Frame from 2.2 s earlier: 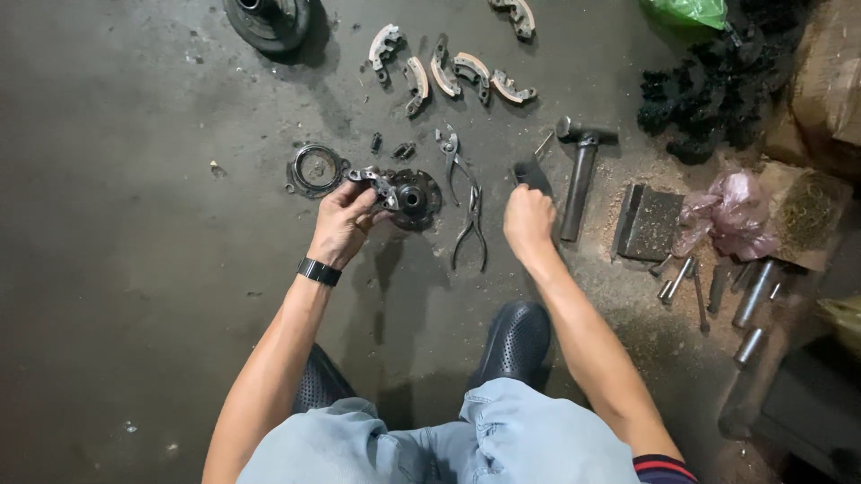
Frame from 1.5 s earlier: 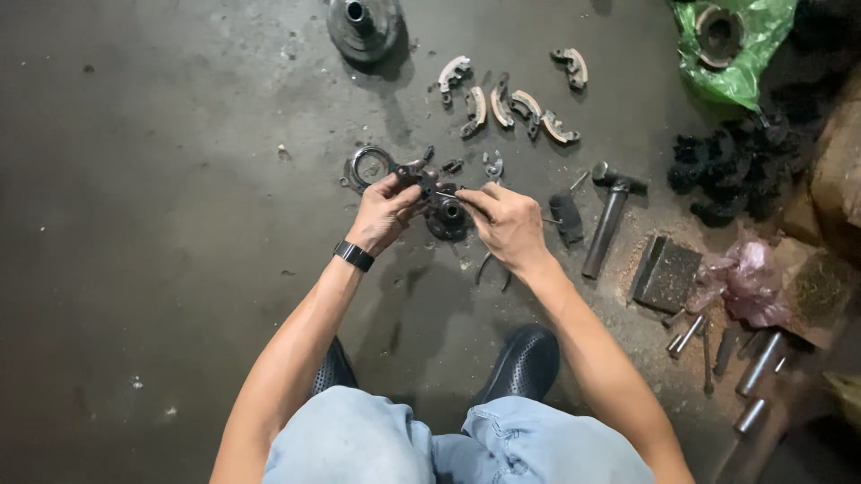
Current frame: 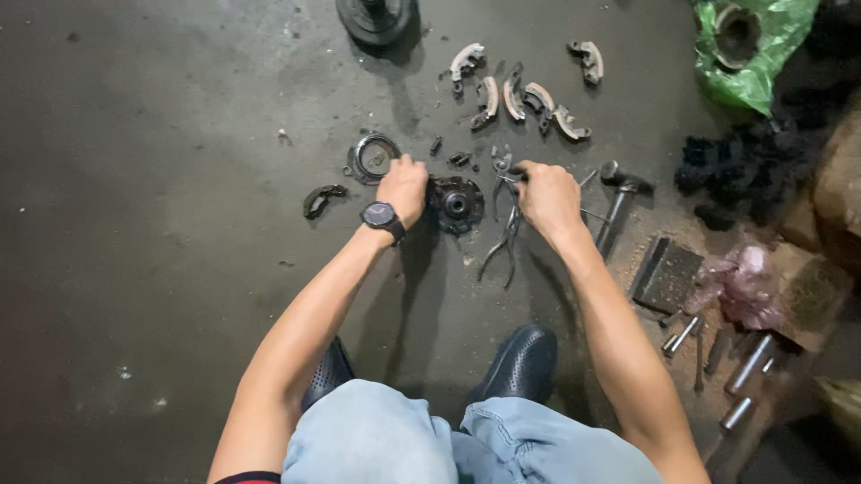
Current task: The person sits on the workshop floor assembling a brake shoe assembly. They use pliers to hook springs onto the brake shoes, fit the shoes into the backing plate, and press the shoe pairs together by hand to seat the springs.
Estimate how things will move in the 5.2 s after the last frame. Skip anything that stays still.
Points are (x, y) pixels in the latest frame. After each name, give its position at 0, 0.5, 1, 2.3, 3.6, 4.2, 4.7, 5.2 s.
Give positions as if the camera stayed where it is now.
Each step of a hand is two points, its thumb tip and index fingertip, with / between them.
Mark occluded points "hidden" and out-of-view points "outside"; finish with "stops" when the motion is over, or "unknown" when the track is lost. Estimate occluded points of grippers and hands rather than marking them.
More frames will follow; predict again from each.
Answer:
dark worn brake shoe: (321, 199) (321, 199) (321, 199) (321, 199) (321, 205) (448, 217) (694, 153) hidden
dark worn brake shoe: hidden (421, 176) (422, 187) (336, 198) (324, 199) (447, 217) (694, 153) hidden
dark worn brake shoe: hidden hidden hidden (413, 186) (319, 204) (441, 217) (683, 153) hidden
thin metal pick tool: (554, 199) (494, 197) (478, 220) (481, 206) (538, 191) hidden hidden hidden
left hand: (416, 182)/(417, 175) (417, 189)/(424, 170) (424, 204)/(421, 179) (410, 193)/(415, 181) (332, 209)/(304, 185) (417, 226)/(429, 209) (542, 185)/(578, 143) (396, 213)/(404, 177)
right hand: (518, 187)/(516, 169) (456, 194)/(459, 184) (421, 239)/(451, 228) (445, 202)/(448, 193) (494, 184)/(504, 169) (432, 242)/(433, 197) (675, 147)/(683, 146) (735, 116)/(783, 109)

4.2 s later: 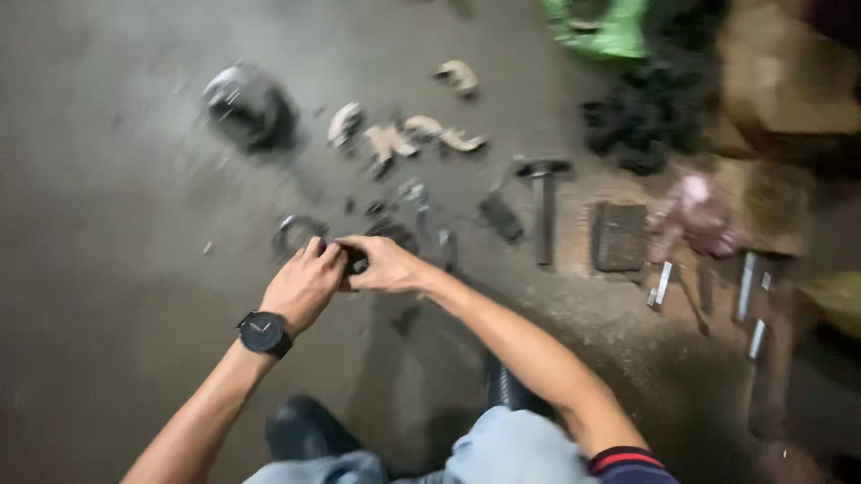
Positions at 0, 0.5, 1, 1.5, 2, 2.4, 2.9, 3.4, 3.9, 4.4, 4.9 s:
dark worn brake shoe: (350, 259) (590, 106) hidden hidden hidden hidden hidden hidden hidden hidden hidden
dark worn brake shoe: (350, 259) (579, 111) hidden hidden hidden hidden hidden hidden hidden hidden hidden
dark worn brake shoe: (350, 259) (573, 114) hidden hidden hidden hidden hidden hidden hidden hidden hidden
long-nose pliers: (448, 246) (448, 246) (448, 246) (448, 246) (378, 296) stops
round black backing plate with hub: (391, 238) (391, 238) (391, 238) (391, 238) (333, 265) (344, 264) (327, 268) (309, 274) (309, 274) (309, 274) (327, 268)
silver brake shoe with tan lining: (461, 141) (461, 141) (461, 141) (461, 141) (461, 141) (461, 141) (431, 139) (382, 243) (352, 266) (347, 282) (368, 289)
left hand: (328, 276)/(336, 256) (421, 202)/(440, 151) (310, 268)/(311, 230) (283, 278)/(275, 258) (340, 306)/(334, 292) (329, 295)/(328, 285) (316, 297)/(311, 290) (325, 271)/(326, 263) (332, 276)/(341, 256) (345, 295)/(338, 270) (313, 294)/(302, 277)
right hand: (345, 287)/(338, 242) (560, 112)/(573, 106) (610, 60)/(655, 37) (379, 237)/(378, 227) (385, 280)/(386, 267) (429, 201)/(433, 195) (437, 155)/(438, 131) (389, 255)/(392, 211) (365, 282)/(362, 241) (368, 298)/(365, 274) (372, 299)/(361, 265)

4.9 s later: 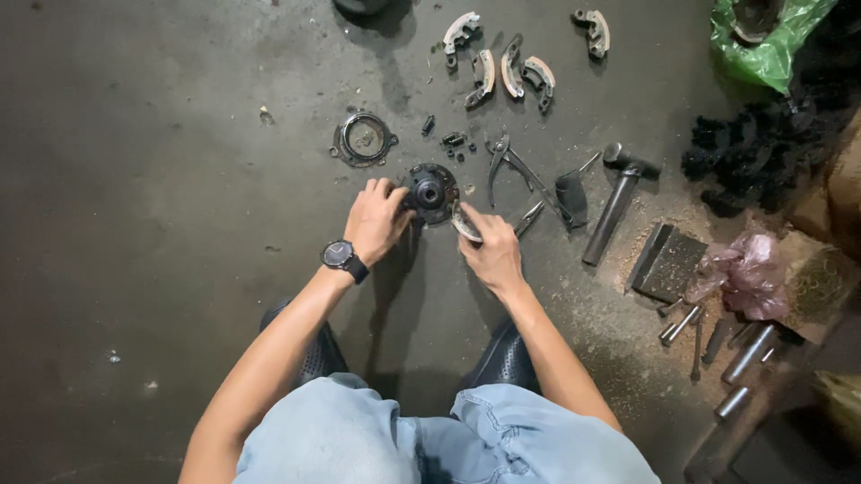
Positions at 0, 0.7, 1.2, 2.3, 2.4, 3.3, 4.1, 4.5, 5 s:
silver brake shoe with tan lining: (465, 226) (447, 233) (422, 244) stops
silver brake shoe with tan lining: (540, 77) (540, 77) (540, 77) (502, 162) (492, 166) (486, 210) (463, 212) (463, 215) (413, 188)
left hand: (410, 213)/(406, 193) (405, 215)/(401, 209) (398, 192)/(401, 182) (466, 176)/(478, 188) (470, 192)/(473, 195) (456, 210)/(470, 201) (449, 211)/(469, 199) (450, 214)/(478, 205) (407, 178)/(417, 177)
right hand: (462, 237)/(467, 201) (440, 241)/(456, 210) (429, 253)/(425, 223) (511, 168)/(511, 139) (502, 178)/(504, 144) (490, 229)/(508, 187) (465, 244)/(497, 191) (465, 240)/(490, 191) (490, 166)/(498, 147)

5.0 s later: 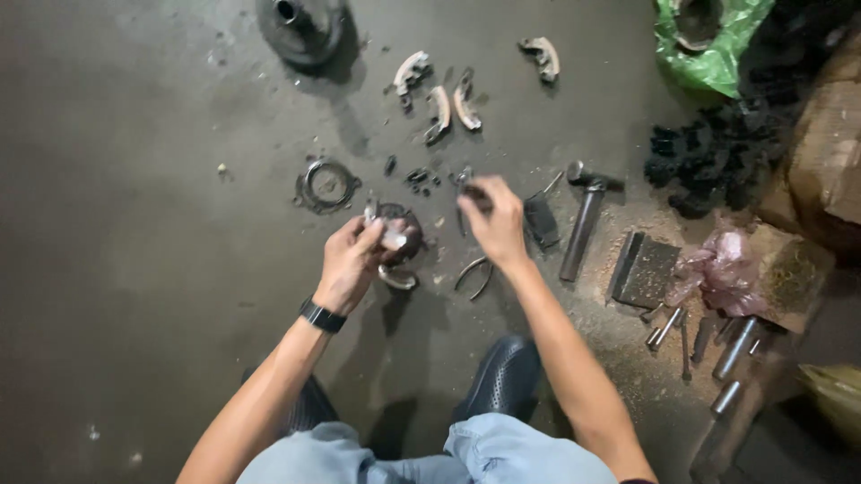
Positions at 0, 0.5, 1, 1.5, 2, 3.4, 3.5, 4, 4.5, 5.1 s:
silver brake shoe with tan lining: (385, 229) (402, 218) (392, 221) (390, 225) (376, 221) (393, 188) (389, 190) (385, 205) (363, 211) (356, 195)
silver brake shoe with tan lining: (465, 105) (478, 120) (468, 207) (431, 217) (410, 225) (511, 120) stops
silver brake shoe with tan lining: (543, 56) (543, 56) (543, 56) (543, 56) (543, 56) (485, 122) (471, 140) (423, 195) (383, 196) (373, 180)
silver brake shoe with tan lining: (440, 113) (440, 113) (440, 113) (440, 113) (440, 113) (440, 113) (440, 113) (440, 113) (445, 107) (437, 152)
left hand: (376, 222)/(387, 218) (396, 231)/(405, 210) (407, 236)/(408, 220) (412, 233)/(416, 216) (397, 224)/(407, 215) (407, 196)/(416, 188) (406, 199)/(414, 187) (415, 211)/(423, 202) (387, 208)/(395, 203) (382, 192)/(391, 184)
right hand: (459, 202)/(465, 183) (474, 146)/(483, 113) (478, 223)/(474, 195) (439, 240)/(448, 206) (449, 233)/(446, 210) (500, 142)/(487, 133) (489, 160)/(477, 151) (448, 212)/(445, 198) (444, 109)/(467, 95) (441, 160)/(446, 142)

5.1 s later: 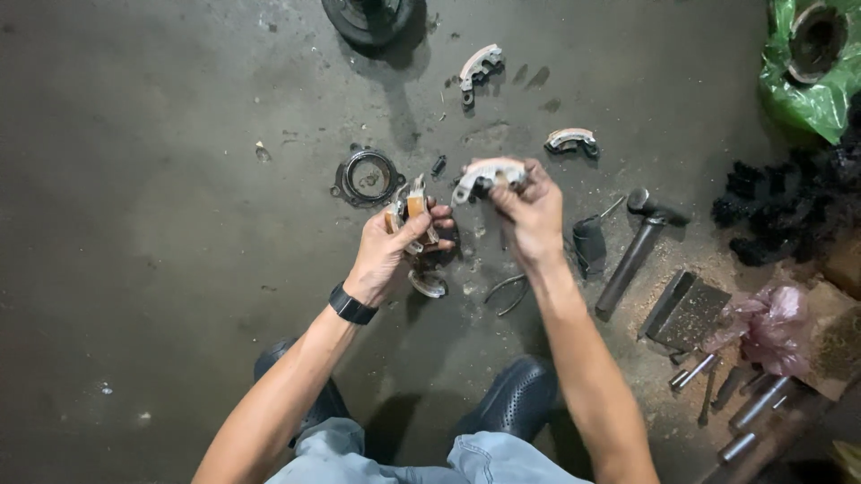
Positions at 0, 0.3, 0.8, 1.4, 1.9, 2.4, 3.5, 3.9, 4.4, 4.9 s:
silver brake shoe with tan lining: (394, 215) (397, 222) (388, 228) (413, 243) (425, 252) (439, 265) (447, 242) (435, 243) (440, 249) (449, 270)
silver brake shoe with tan lining: (418, 208) (420, 219) (410, 228) (433, 242) (446, 249) (466, 273) (463, 245) (454, 249) (458, 257) (466, 279)
silver brake shoe with tan lining: (490, 175) (481, 209) (476, 219) (465, 231) (468, 237) (479, 263) (475, 241) (466, 247) (467, 249) (474, 264)
left hand: (423, 214)/(432, 202) (436, 233)/(436, 209) (427, 232)/(426, 206) (452, 253)/(451, 215) (463, 266)/(456, 233) (473, 288)/(470, 255) (454, 263)/(458, 237) (442, 250)/(448, 237) (452, 265)/(447, 241) (460, 284)/(462, 260)
right hand: (493, 185)/(500, 163) (483, 224)/(492, 191) (487, 251)/(498, 217) (472, 267)/(481, 233) (471, 269)/(477, 241) (491, 222)/(486, 241) (470, 262)/(477, 233) (462, 273)/(469, 244) (462, 274)/(469, 247) (461, 279)/(477, 235)

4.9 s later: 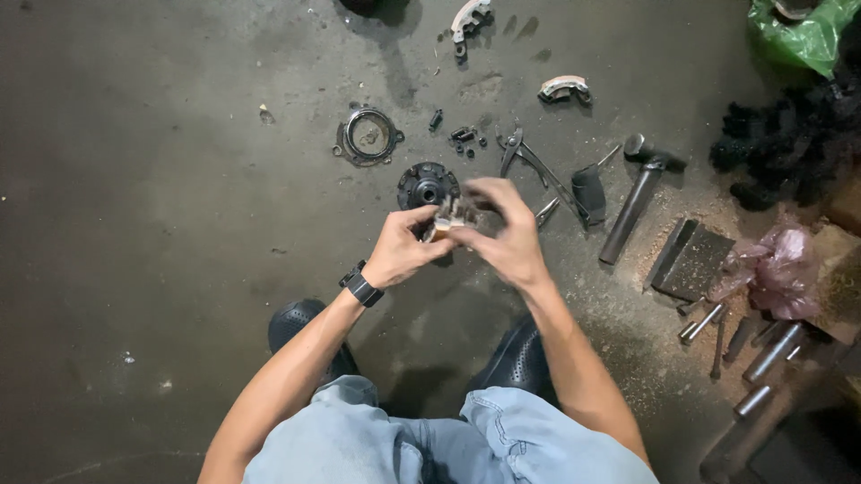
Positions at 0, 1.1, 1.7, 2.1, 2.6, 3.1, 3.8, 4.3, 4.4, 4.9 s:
silver brake shoe with tan lining: (441, 226) (444, 229) (396, 179) (396, 173) (403, 177) (411, 181) (413, 194) (421, 201) (418, 200) (407, 193)
silver brake shoe with tan lining: (455, 223) (458, 230) (413, 177) (411, 171) (419, 174) (427, 178) (428, 192) (437, 200) (433, 198) (422, 192)
silver brake shoe with tan lining: (467, 222) (471, 231) (427, 177) (426, 172) (434, 175) (441, 179) (442, 193) (451, 201) (448, 200) (435, 194)
silver brake shoe with tan lining: (468, 19) (468, 19) (476, 4) (497, 71) (479, 140) (473, 164) (456, 195) (464, 204) (461, 203) (449, 195)
left hand: (454, 242)/(454, 218) (459, 247)/(462, 222) (419, 193)/(415, 170) (418, 185)/(415, 163) (426, 192)/(421, 167) (433, 194)/(430, 171) (447, 214)/(435, 179) (450, 222)/(443, 187) (449, 219)/(440, 184) (446, 212)/(433, 184)
right hand: (452, 231)/(467, 187) (494, 209)/(489, 205) (499, 27)/outside (500, 83)/(515, 65) (470, 155)/(499, 145) (461, 183)/(477, 151) (465, 191)/(466, 188) (494, 169)/(471, 182) (471, 194)/(465, 187) (466, 183)/(462, 176)

